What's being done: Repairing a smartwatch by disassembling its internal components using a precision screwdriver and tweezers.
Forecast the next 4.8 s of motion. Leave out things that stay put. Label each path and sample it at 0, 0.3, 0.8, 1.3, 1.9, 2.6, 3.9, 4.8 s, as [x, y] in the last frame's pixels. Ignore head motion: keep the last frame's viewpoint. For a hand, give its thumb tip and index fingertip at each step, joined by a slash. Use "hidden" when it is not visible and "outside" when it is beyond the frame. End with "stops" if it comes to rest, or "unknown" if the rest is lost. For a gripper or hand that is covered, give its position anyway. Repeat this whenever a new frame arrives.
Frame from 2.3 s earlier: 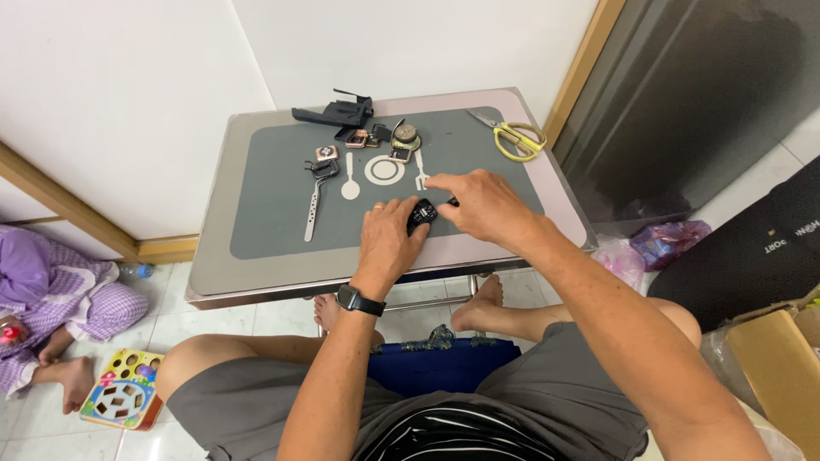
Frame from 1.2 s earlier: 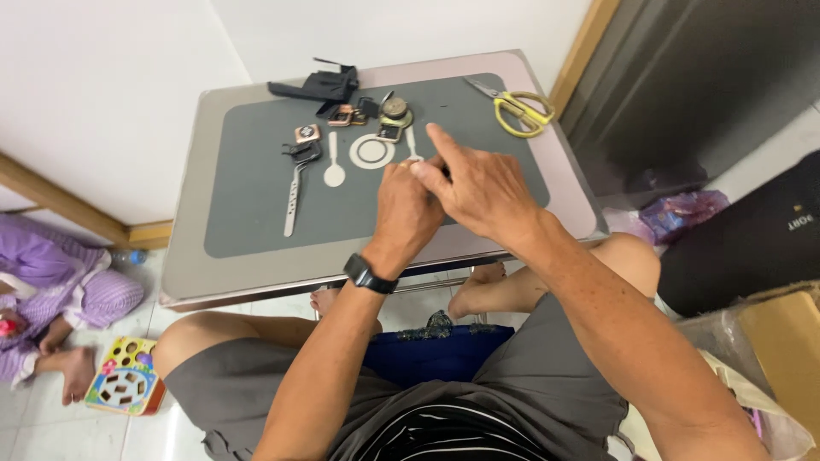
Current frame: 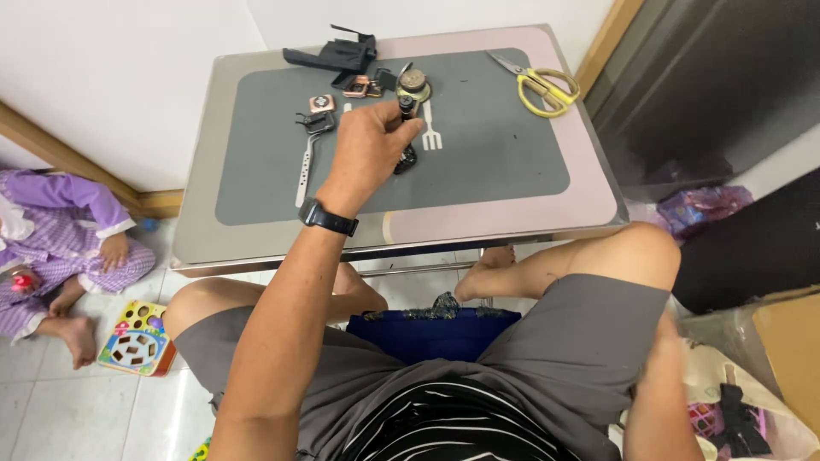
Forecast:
black precision screwdriver: [406, 113] [413, 115] [419, 135] [421, 123] [401, 141] [434, 165] [423, 159] [420, 159]
opened black smartwatch body: [405, 159] [405, 159] hidden hidden [393, 159] [410, 182] stops
left hand: [413, 126]/[409, 125] [423, 129]/[415, 135] [429, 144]/[391, 160] [420, 140]/[417, 143] [401, 173]/[395, 138] [415, 199]/[412, 166] stops
right hand: [677, 282]/[671, 275] [665, 281]/[656, 275] [655, 184]/[648, 168] [407, 119]/[406, 113] [393, 145]/[392, 143] [422, 165]/[431, 178] [409, 161]/[399, 134] [407, 162]/[382, 138]

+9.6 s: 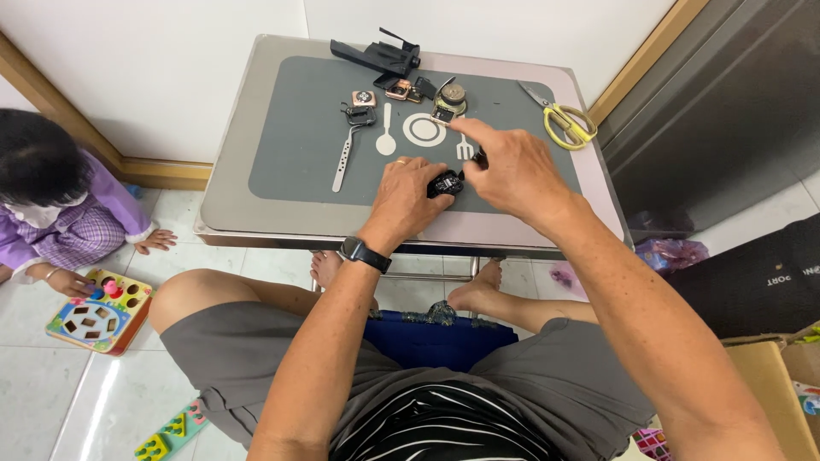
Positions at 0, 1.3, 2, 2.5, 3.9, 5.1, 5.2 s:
black precision screwdriver: [478, 158] [479, 157] [485, 159] [488, 160] [489, 163] [493, 116] [483, 100]
left hand: [448, 201]/[446, 170] [447, 200]/[444, 169] [446, 201]/[444, 169] [448, 200]/[445, 170] [445, 200]/[445, 166] [441, 192]/[435, 157] [413, 163]/[404, 139]
right hand: [474, 169]/[451, 126] [471, 166]/[459, 122] [477, 166]/[465, 132] [480, 166]/[469, 133] [481, 168]/[468, 133] [492, 115]/[483, 80] [484, 96]/[476, 66]

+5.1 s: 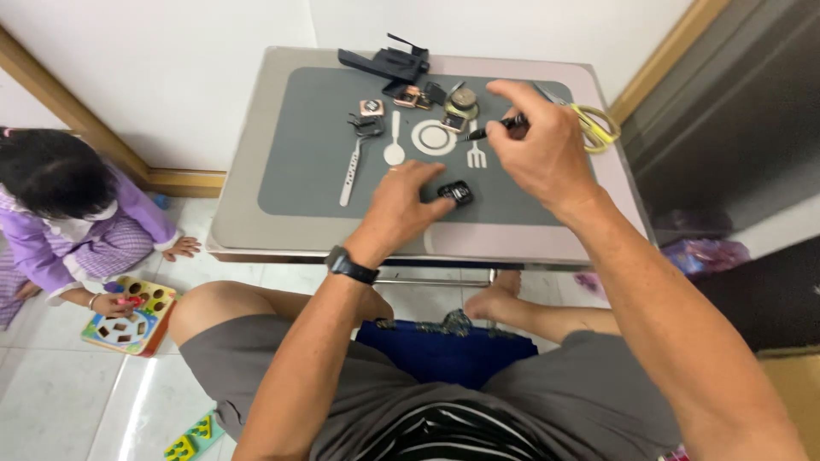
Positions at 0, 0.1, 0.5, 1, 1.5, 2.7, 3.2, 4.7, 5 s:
black precision screwdriver: [500, 127] [489, 110] [522, 73] [517, 78] [525, 72] [527, 71] [532, 72] [504, 167] [503, 168]
curved silver tweezers: [352, 172] [352, 172] [363, 139] [419, 61] [465, 66] [466, 76] [444, 46] [357, 169] [357, 169]
left hand: [450, 203]/[443, 167] [420, 174]/[411, 150] [359, 161]/[349, 166] [409, 86]/[416, 81] [459, 88]/[470, 78] [463, 86]/[471, 84] [449, 57]/[454, 42] [463, 204]/[462, 168] [464, 205]/[461, 169]
right hand: [499, 125]/[489, 90] [490, 106]/[481, 75] [516, 74]/[522, 37] [518, 75]/[522, 44] [527, 71]/[535, 39] [528, 70]/[535, 39] [538, 68]/[545, 38] [487, 161]/[490, 138] [485, 162]/[488, 138]

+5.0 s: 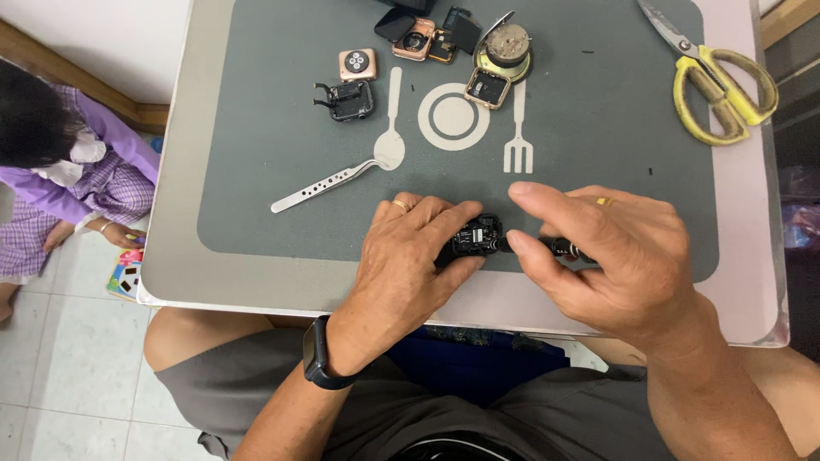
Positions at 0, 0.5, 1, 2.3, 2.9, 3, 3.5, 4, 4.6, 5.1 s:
black precision screwdriver: [546, 246] [545, 249] [549, 249] [549, 251] [532, 256] [520, 254] [502, 262] [513, 256] [505, 276] [508, 271]
opened black smartwatch body: [473, 236] [473, 236] [476, 236] [474, 236] [472, 236] [472, 236] [471, 236] [469, 218] stops
left hand: [480, 258]/[479, 207] [482, 256]/[477, 206] [481, 257]/[483, 204] [481, 257]/[488, 206] [480, 257]/[485, 205] [475, 258]/[486, 207] [464, 259]/[478, 213] stops
right hand: [517, 222]/[525, 191] [514, 228]/[511, 199] [511, 228]/[520, 203] [513, 227]/[519, 204] [507, 239]/[507, 217] [496, 247]/[504, 223] [501, 249]/[458, 222] [491, 249]/[478, 225] [485, 269]/[469, 240] [497, 281]/[475, 252]

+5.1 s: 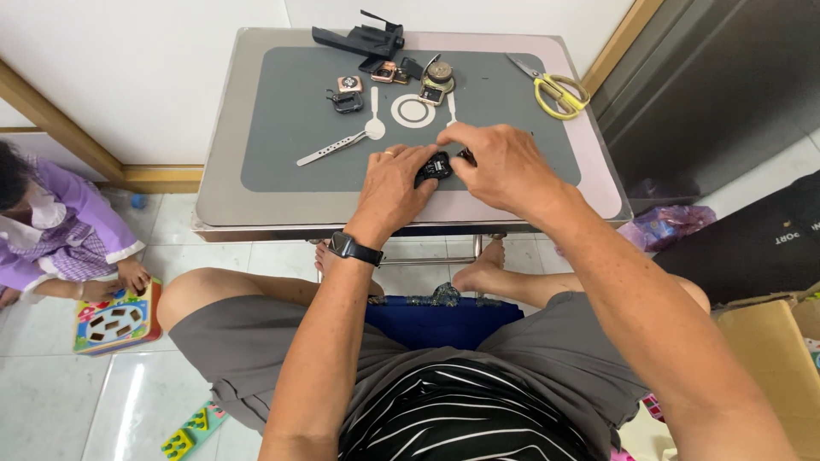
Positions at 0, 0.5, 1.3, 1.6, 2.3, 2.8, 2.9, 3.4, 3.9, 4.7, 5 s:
right hand: [459, 163]/[445, 147] [457, 150]/[452, 151] [461, 160]/[434, 128] [460, 162]/[432, 117] [454, 156]/[432, 114] [449, 142]/[440, 135] [457, 142]/[441, 121] [457, 150]/[439, 126] [459, 154]/[440, 120] [457, 151]/[450, 144] [459, 159]/[452, 153]

